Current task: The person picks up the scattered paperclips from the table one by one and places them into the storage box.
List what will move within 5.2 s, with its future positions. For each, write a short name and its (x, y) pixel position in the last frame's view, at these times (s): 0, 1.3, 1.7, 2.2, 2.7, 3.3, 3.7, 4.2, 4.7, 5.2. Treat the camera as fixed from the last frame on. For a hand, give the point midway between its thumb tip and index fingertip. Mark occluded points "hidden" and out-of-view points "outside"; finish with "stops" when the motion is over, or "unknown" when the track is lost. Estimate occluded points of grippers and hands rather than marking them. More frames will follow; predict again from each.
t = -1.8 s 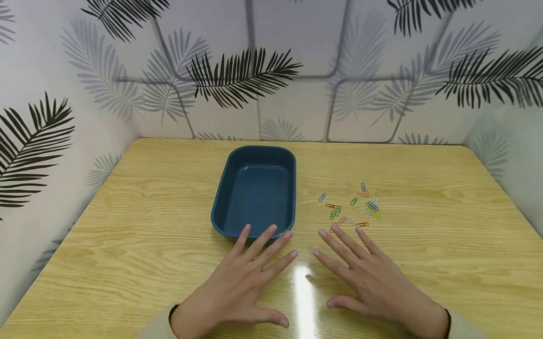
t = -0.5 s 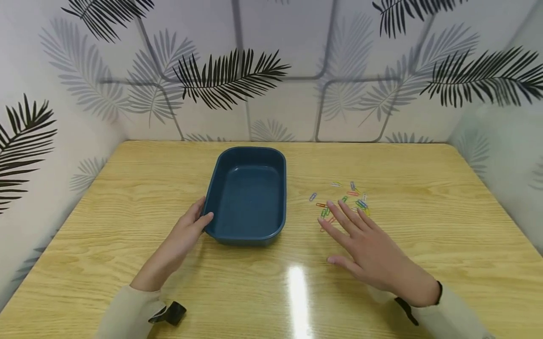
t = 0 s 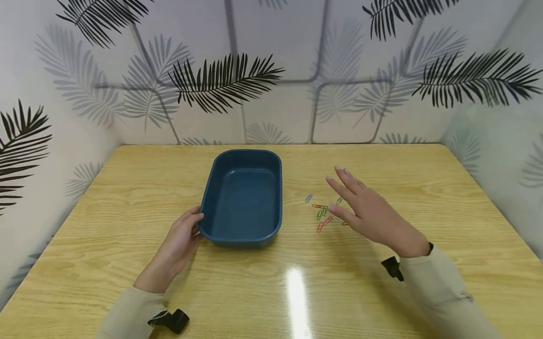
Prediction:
white paperclip: hidden hidden (360, 199) (360, 199) (363, 199) (359, 193) (340, 185) (297, 183) (267, 186) (258, 191)
right hand: (326, 192) (356, 185) (355, 194) (355, 195) (357, 193) (355, 187) (336, 180) (296, 181) (268, 183) (259, 187)

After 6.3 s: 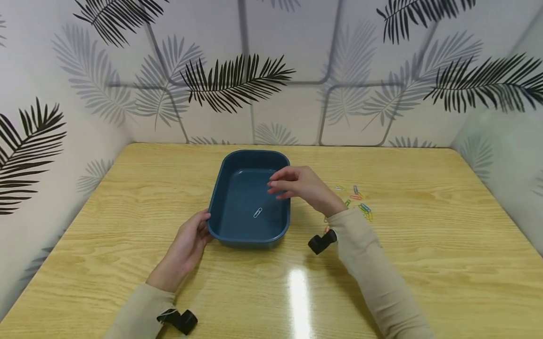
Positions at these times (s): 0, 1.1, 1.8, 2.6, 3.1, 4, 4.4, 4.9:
blue paperclip: (366, 207) (366, 207) (366, 207) (366, 206) (367, 202) (369, 198) (367, 196) (363, 196)
right hand: (274, 182) (351, 181) (359, 200) (360, 201) (359, 196) (360, 191) stops

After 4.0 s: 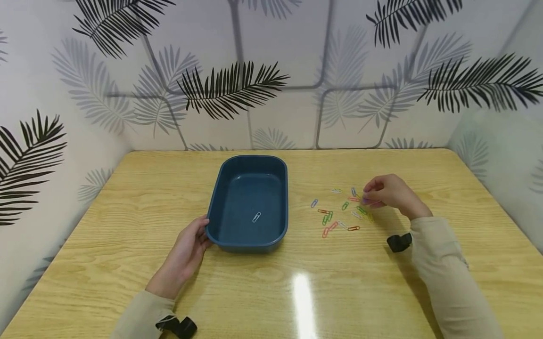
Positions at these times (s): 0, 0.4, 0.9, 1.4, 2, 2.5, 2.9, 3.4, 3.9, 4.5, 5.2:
blue paperclip: (366, 199) (363, 197) (360, 198) (358, 198) (356, 198) (344, 199) (316, 200) (283, 203) (279, 207) (265, 234) (265, 234)
right hand: (357, 193) (356, 190) (354, 190) (353, 189) (350, 190) (339, 189) (313, 191) (282, 194) (278, 199) (283, 197) (336, 186)

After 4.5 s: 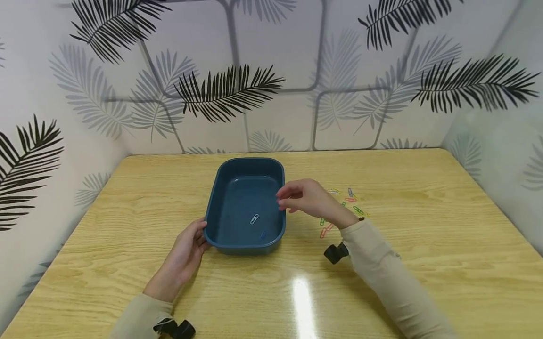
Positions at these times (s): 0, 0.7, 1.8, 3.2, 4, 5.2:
yellow paperclip: (367, 216) (367, 216) (367, 216) (364, 204) (331, 190) (277, 191)
right hand: (280, 198) (333, 186) (354, 210) (356, 199) (327, 183) (277, 184)

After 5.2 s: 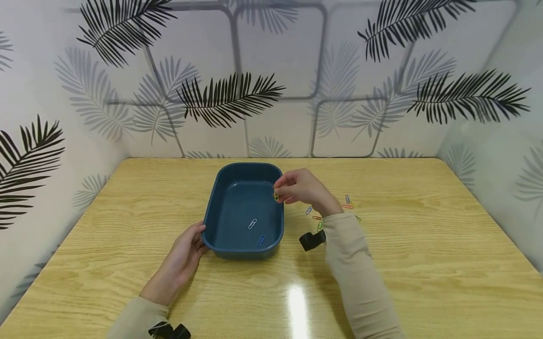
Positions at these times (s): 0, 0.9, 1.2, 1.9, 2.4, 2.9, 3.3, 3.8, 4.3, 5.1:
yellow paperclip: (276, 196) (264, 224) stops
right hand: (276, 189) (272, 194) (271, 194) (288, 198) (320, 194) (345, 194) (346, 208) stops

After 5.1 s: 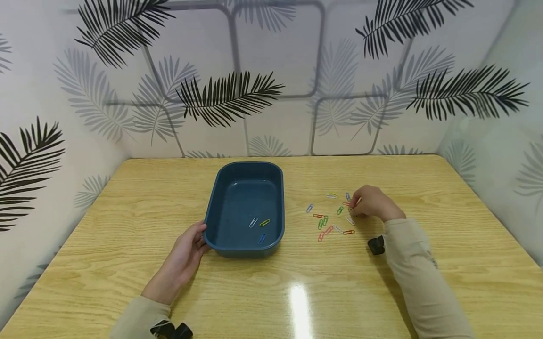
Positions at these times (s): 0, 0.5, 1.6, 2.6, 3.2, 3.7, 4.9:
green paperclip: (350, 211) (349, 210) (351, 211) (354, 209) (327, 204) (301, 205) hidden
right hand: (346, 208) (345, 208) (346, 209) (347, 204) (322, 197) (301, 196) (278, 204)

